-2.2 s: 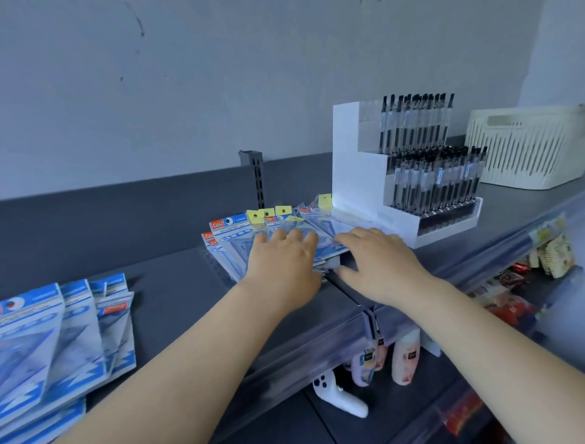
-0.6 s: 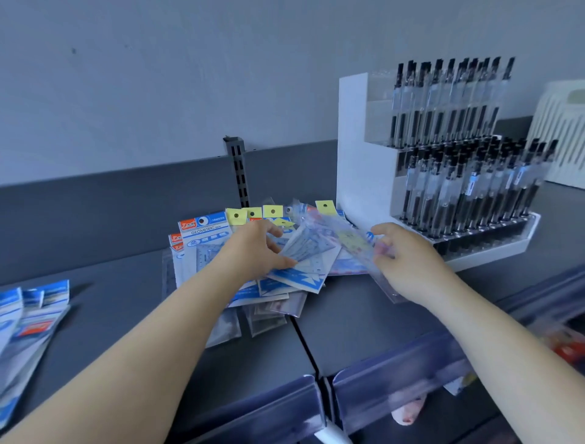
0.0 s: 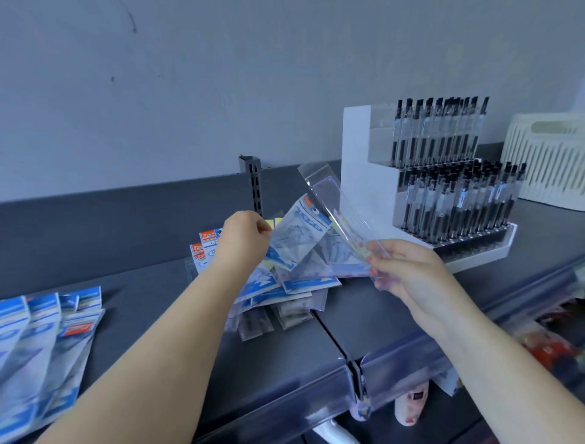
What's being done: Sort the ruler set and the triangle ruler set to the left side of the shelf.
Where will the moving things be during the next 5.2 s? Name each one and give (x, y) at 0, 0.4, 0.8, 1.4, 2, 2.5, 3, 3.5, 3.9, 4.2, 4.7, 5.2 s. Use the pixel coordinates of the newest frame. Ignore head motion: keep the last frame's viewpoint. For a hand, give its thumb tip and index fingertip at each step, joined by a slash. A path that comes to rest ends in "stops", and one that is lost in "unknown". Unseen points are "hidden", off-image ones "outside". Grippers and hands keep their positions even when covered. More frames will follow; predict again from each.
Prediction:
triangle ruler set in blue and white packet: (296, 233) (227, 211) (45, 255) (2, 360) stops
clear purple-tinted ruler in sleeve: (346, 220) (285, 237) (141, 283) outside outside hidden hidden hidden hidden hidden hidden hidden
left hand: (258, 228)/(265, 233) (183, 217)/(188, 203) outside outside unknown
right hand: (366, 259)/(363, 248) (284, 277)/(284, 264) (144, 344)/(142, 323) outside outside unknown

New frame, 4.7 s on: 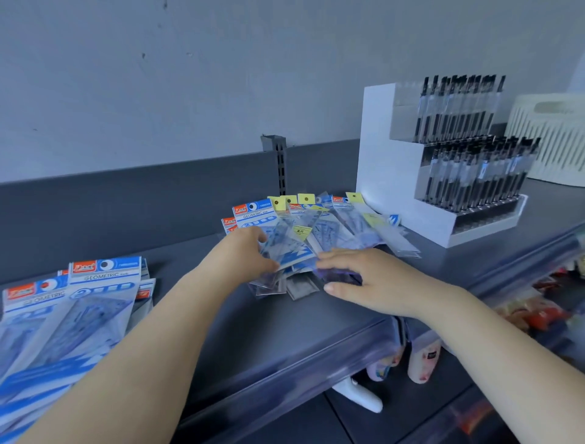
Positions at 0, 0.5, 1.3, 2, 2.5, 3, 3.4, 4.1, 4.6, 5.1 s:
clear ruler in plain sleeve: (279, 240) (277, 242) (303, 204) (301, 232) stops
ruler with yellow tab and label: (379, 224) (379, 224) (382, 221) (351, 163) (180, 217) outside hidden hidden hidden hidden
ruler with yellow tab and label: (382, 225) (382, 225) (385, 223) (357, 165) (202, 217) outside hidden hidden hidden hidden
left hand: (277, 262)/(265, 237) (262, 242)/(263, 226) (279, 239)/(287, 232) (293, 218)/(289, 214) (233, 257)/(234, 249) outside outside outside outside (87, 361)/(100, 315)
right hand: (321, 282)/(307, 261) (380, 246)/(378, 237) (411, 251)/(412, 251) (378, 228)/(377, 232) (231, 301)/(249, 286) (6, 346)/(0, 334) outside unknown

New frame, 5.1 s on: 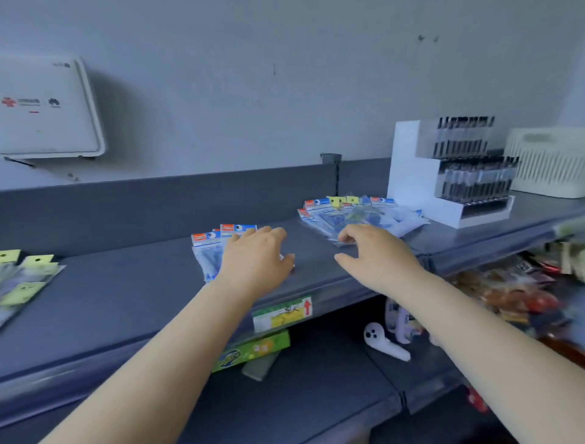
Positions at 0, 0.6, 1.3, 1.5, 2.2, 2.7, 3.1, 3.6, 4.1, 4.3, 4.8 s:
clear ruler in plain sleeve: (353, 220) (353, 220) (349, 223) (359, 208) (278, 224) (108, 252) outside outside outside hidden hidden
clear purple-tinted ruler in sleeve: (402, 227) (402, 227) (411, 221) (413, 208) (335, 234) (175, 259) outside outside outside stops
left hand: (291, 246)/(284, 233) (353, 229)/(346, 219) (354, 224)/(348, 218) (356, 208)/(358, 212) (294, 256)/(293, 247) (112, 295)/(105, 287) outside outside outside outside/(5, 251) (279, 249)/(272, 234)
right hand: (334, 248)/(336, 235) (398, 231)/(405, 230) (411, 227)/(421, 216) (419, 220)/(420, 213) (335, 252)/(339, 243) (176, 281)/(180, 270) outside outside outside/(5, 249) (59, 262)/(67, 247) (307, 245)/(307, 232)

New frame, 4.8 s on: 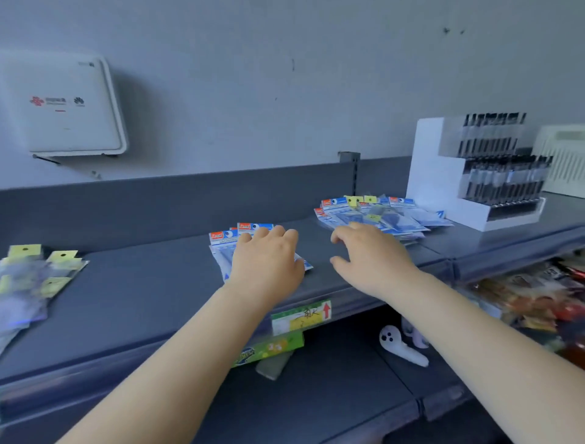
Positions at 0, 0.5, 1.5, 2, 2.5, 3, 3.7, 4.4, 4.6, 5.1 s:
triangle ruler set in blue and white packet: (341, 208) (341, 208) (335, 222) (345, 217) (364, 221) (372, 198) (261, 215) (254, 250) stops
clear ruler with yellow label: hidden (384, 216) (384, 216) (383, 217) (395, 216) (410, 201) (365, 203) (126, 245) (19, 249) outside
left hand: (300, 249)/(293, 234) (380, 231)/(369, 220) (350, 229)/(325, 223) (347, 225)/(346, 225) (366, 226)/(365, 226) (374, 215)/(374, 210) (270, 229)/(257, 218) (25, 277)/(15, 251) outside outside
right hand: (329, 247)/(328, 233) (410, 231)/(409, 225) (387, 215)/(384, 208) (398, 212)/(395, 209) (401, 224)/(400, 229) (408, 226)/(412, 216) (359, 237)/(363, 225) (147, 281)/(147, 266) (56, 284)/(59, 270) outside

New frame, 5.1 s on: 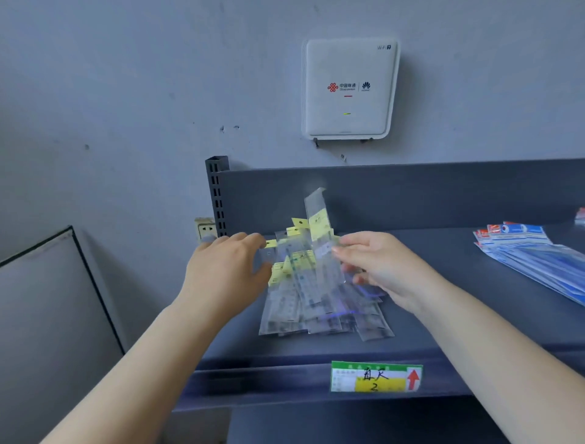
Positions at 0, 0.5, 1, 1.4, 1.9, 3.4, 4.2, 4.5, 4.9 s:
clear ruler with yellow label: (323, 240) (353, 255) (385, 272) hidden hidden hidden hidden hidden hidden
triangle ruler set in blue and white packet: outside outside outside outside outside outside outside (551, 223) (516, 247)
left hand: (270, 248)/(266, 231) (352, 242)/(342, 227) (580, 266)/(549, 245) outside outside outside outside outside (535, 272)/(495, 241)
right hand: (329, 250)/(331, 244) (393, 254)/(388, 237) outside outside outside outside outside outside outside

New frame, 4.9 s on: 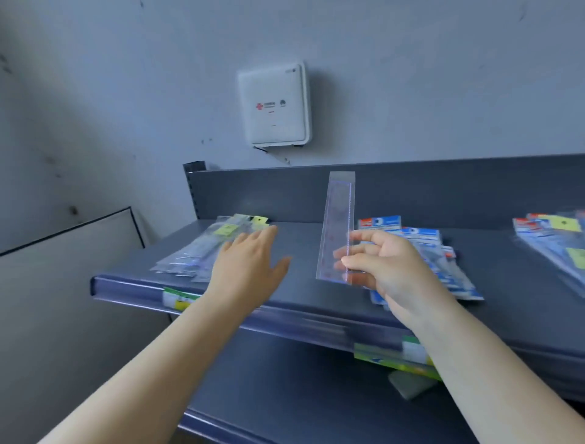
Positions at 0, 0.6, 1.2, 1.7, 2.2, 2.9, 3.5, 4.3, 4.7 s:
clear purple-tinted ruler in sleeve: (336, 227) (199, 224) (193, 207) (191, 244) (191, 244) hidden hidden hidden hidden
ruler with yellow tab and label: (574, 255) (574, 255) (574, 255) (574, 255) (574, 255) (574, 255) (574, 255) (584, 266) outside
left hand: (288, 249)/(276, 225) (144, 249)/(149, 245) (159, 227)/(166, 217) (186, 221)/(196, 211) (287, 232)/(297, 219) (583, 278)/(579, 256) outside outside/(569, 286) outside
right hand: (341, 260)/(340, 237) (196, 248)/(199, 228) (186, 223)/(199, 203) (217, 227)/(226, 215) (319, 253)/(329, 240) outside outside outside outside

